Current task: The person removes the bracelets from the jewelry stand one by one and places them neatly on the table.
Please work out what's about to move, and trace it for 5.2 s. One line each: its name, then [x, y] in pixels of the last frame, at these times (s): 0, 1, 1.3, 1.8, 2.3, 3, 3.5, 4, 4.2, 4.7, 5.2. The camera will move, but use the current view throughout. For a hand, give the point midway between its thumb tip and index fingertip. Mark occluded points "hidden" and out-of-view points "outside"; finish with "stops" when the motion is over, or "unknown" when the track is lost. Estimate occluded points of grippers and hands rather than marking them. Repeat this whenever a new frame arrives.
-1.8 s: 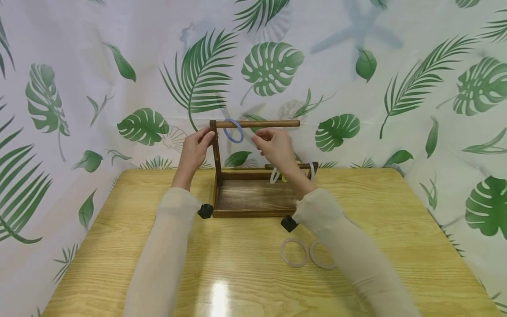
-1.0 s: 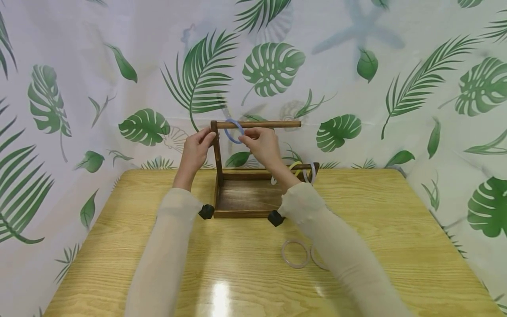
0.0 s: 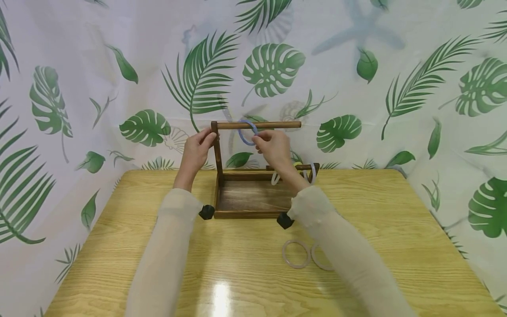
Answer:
blue bracelet: [248, 131] [274, 133] [283, 132] [295, 132] [308, 133] [332, 146] [345, 159] [353, 177] [356, 185] [356, 203] [357, 221]
right hand: [261, 139] [285, 139] [292, 139] [304, 138] [316, 139] [340, 150] [353, 161] [361, 178] [363, 185] [364, 200] [365, 215]

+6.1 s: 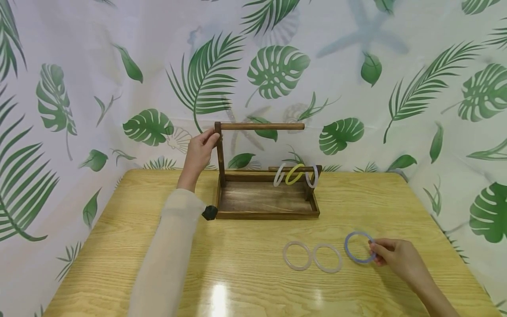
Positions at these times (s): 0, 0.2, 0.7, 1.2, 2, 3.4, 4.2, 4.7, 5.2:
blue bracelet: [360, 247] [360, 249] [357, 253] [356, 255] stops
right hand: [369, 237] [368, 240] [366, 242] [365, 243] [363, 246] [364, 239] [356, 207] [347, 192] [334, 178]

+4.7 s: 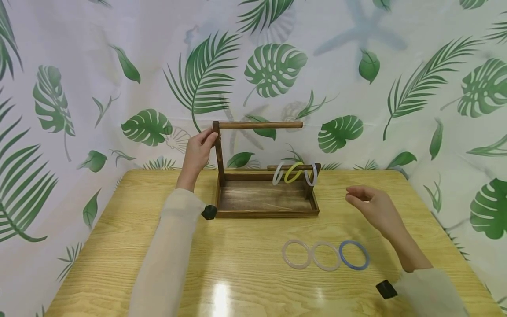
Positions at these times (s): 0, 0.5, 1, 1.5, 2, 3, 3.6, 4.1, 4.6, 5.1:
left hand: [228, 132] [228, 132] [227, 133] [228, 132] [228, 132] [223, 141] [262, 166] [276, 176] [283, 178] [285, 178]
right hand: [346, 190] [333, 176] [324, 170] [318, 169] [317, 172] stops

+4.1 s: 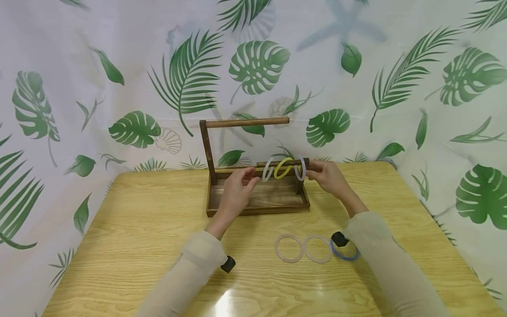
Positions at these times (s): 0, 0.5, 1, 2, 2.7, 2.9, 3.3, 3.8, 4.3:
white bracelet: [268, 170] [268, 170] [269, 169] [261, 170] [242, 173] [238, 178] [232, 194] [240, 219] [251, 238]
left hand: [266, 173] [272, 175] [274, 174] [263, 172] [242, 174] [238, 177] [233, 191] [240, 214] [251, 228]

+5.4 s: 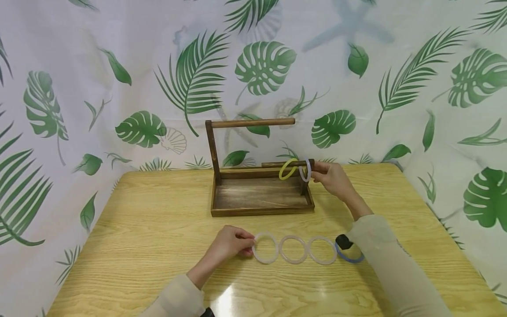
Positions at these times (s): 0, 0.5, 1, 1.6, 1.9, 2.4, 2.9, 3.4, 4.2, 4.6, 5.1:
left hand: [263, 235] [263, 234] [263, 233] [262, 230] [263, 213] [272, 190] [279, 178] [283, 174] [289, 172] [290, 172] [285, 172]

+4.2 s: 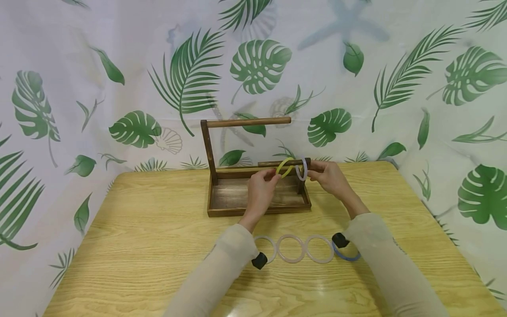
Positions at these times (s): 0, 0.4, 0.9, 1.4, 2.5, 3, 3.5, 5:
yellow bracelet: [285, 167] [285, 168] [281, 170] [272, 170] [247, 178] [239, 187] [229, 198] [230, 244]
left hand: [285, 171] [287, 171] [281, 171] [274, 172] [248, 178] [239, 186] [230, 196] [233, 233]

